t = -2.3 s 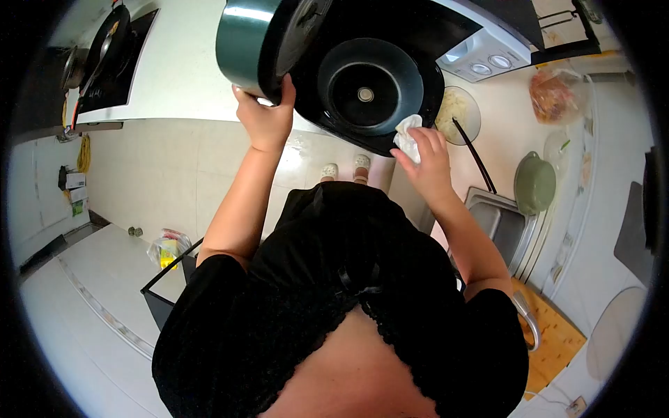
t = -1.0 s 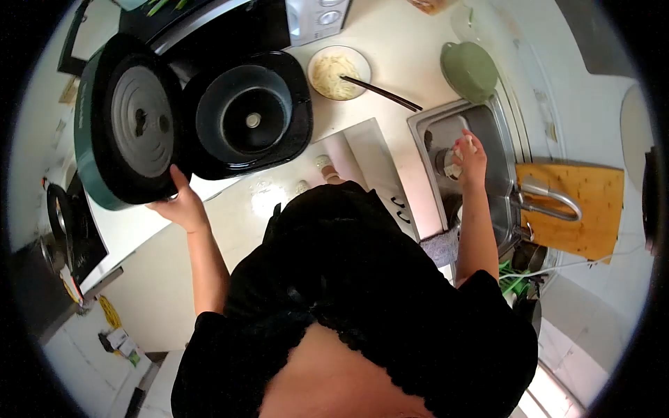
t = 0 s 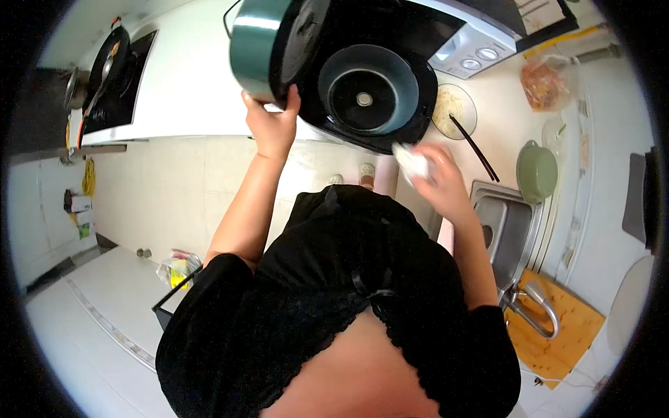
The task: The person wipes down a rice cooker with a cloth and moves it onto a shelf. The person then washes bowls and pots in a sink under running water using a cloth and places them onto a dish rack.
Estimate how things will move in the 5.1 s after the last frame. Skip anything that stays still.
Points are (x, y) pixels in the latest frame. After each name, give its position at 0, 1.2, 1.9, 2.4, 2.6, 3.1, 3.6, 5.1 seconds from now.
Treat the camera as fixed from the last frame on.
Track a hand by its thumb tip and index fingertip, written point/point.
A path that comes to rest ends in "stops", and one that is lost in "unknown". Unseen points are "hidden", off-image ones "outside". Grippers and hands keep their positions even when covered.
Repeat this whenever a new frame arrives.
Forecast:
white cloth: (411, 162) (314, 80) (414, 95) (362, 135) (328, 128) (418, 139) (334, 131) (473, 288)
right hand: (417, 175)/(419, 150) (328, 86)/(318, 80) (429, 112)/(418, 101) (374, 155)/(367, 138) (343, 151)/(333, 130) (423, 149)/(423, 137) (339, 145)/(336, 124) (500, 283)/(494, 287)

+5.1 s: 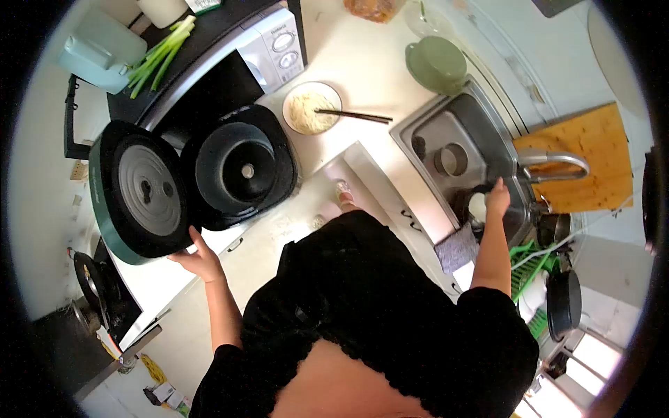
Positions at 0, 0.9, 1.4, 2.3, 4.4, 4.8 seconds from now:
dark green rice cooker: (214, 176) (214, 176) (214, 176) (215, 164) outside outside
black power cord: hidden hidden hidden (150, 210) outside outside
left hand: (191, 228)/(168, 236) (190, 245)/(180, 250) (207, 242)/(186, 239) (140, 208)/(144, 206) unknown
right hand: (498, 179)/(497, 187) (315, 25)/(313, 17) (341, 20)/(342, 11) (268, 161)/(276, 158) (392, 31)/(390, 43) (359, 27)/(356, 38)

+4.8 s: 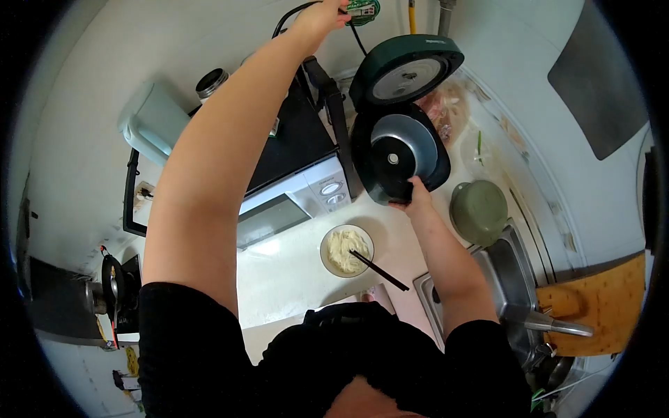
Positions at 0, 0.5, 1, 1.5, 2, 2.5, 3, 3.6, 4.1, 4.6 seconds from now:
dark green rice cooker: (400, 136) (377, 120) (375, 115) stops
black power cord: (293, 13) (277, 13) (294, 23) (317, 32) (304, 28) (278, 49) (293, 27) (319, 1) (257, 31) (275, 18)
left hand: outside/(345, 3) (315, 17)/(308, 21) (341, 29)/(305, 32) (393, 26)/(362, 21) (282, 37)/(285, 24) (296, 108)/(294, 100) (292, 54)/(291, 53) (263, 13)/(261, 12) (242, 55)/(238, 54) outside
right hand: (407, 177)/(406, 182) (388, 147)/(389, 158) (385, 140)/(384, 154) (359, 33)/(339, 34) (306, 47)/(308, 49) (361, 84)/(359, 76) (399, 153)/(396, 147) (421, 193)/(417, 189) (433, 209)/(430, 206) (441, 284)/(441, 278)

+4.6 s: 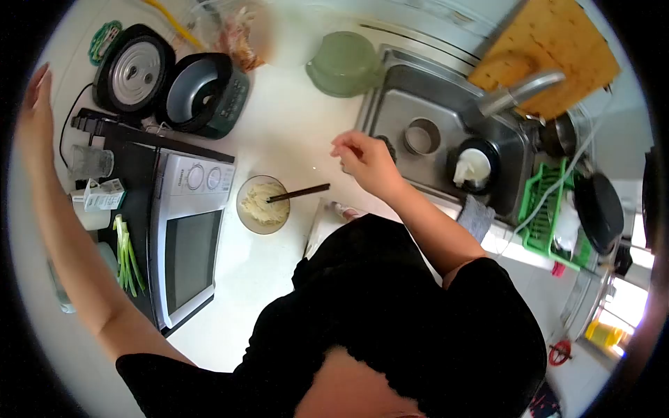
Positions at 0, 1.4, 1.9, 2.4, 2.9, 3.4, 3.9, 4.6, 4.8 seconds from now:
white cloth: (467, 170) (503, 164) (506, 165) (500, 144) (476, 140) (448, 137) (443, 142) hidden hidden
white bowl with blue pattern: (475, 165) (471, 171) (475, 167) (454, 131) (448, 127) (446, 128) (447, 135) (444, 132) (448, 125)
metal faucet lever: hidden (496, 91) (496, 91) (496, 91) (494, 105) hidden hidden hidden hidden
right hand: (343, 152)/(338, 148) (498, 166)/(495, 166) (498, 170)/(501, 165) (495, 148)/(498, 143) (480, 104)/(481, 96) (447, 149)/(443, 138) (444, 150)/(441, 141) (469, 125)/(458, 128) (476, 121)/(471, 118)

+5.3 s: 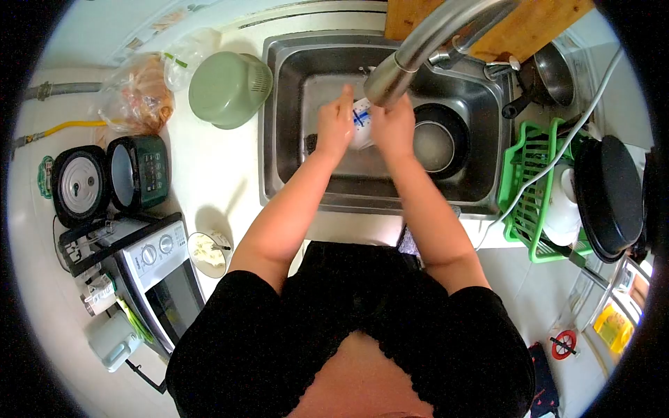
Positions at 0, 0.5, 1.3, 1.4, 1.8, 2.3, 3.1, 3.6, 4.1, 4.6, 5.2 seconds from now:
white cloth: hidden hidden hidden hidden (375, 174) (375, 174) (375, 174) (375, 174) (375, 174) (379, 175) (367, 147)
white bowl with blue pattern: (362, 122) (368, 99) (349, 105) (346, 106) (362, 106) (377, 130) (616, 330) (618, 272) (588, 223) hidden hidden
left hand: (347, 91)/(353, 112) (371, 102)/(373, 98) (332, 117)/(318, 87) (332, 119)/(324, 96) (331, 118)/(319, 112) (343, 120)/(348, 117) (332, 148)/(336, 147) (351, 182)/(354, 179) (358, 182)/(362, 179) (378, 156)/(377, 157) (354, 132)/(347, 131)
right hand: (373, 104)/(375, 91) (399, 113)/(374, 106) (362, 114)/(361, 121) (365, 112)/(363, 115) (384, 114)/(377, 113) (377, 151)/(394, 131) unknown

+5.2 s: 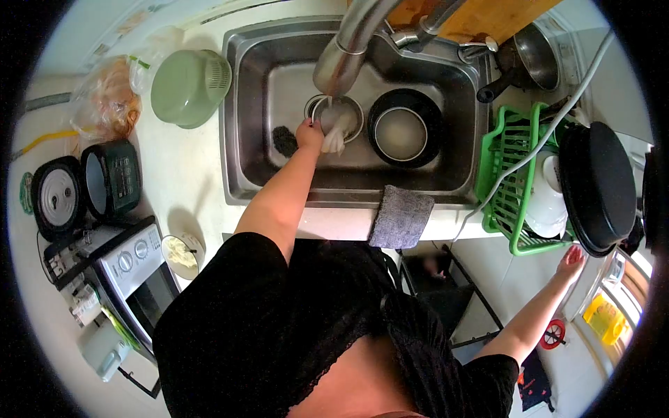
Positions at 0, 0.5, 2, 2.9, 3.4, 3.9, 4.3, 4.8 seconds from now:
white cloth: (334, 137) (333, 136) hidden (309, 137) (315, 146) (314, 141) (313, 137) (335, 147)
stainless steel bowl: (401, 135) (400, 133) (305, 106) (316, 116) (313, 112) (324, 105) (327, 110) (329, 119)
left hand: (320, 122)/(313, 121) (326, 132)/(324, 137) (290, 129)/(285, 106) (284, 111)/(288, 104) (281, 103)/(287, 99) (299, 103)/(294, 97) (307, 114)/(298, 102) (310, 121)/(310, 107)
right hand: (582, 257)/(578, 250) (403, 161)/(402, 147) (329, 134)/(325, 122) (313, 133)/(313, 126) (316, 145)/(305, 129) (318, 144)/(311, 131) (316, 147)/(311, 127) (337, 151)/(332, 138)

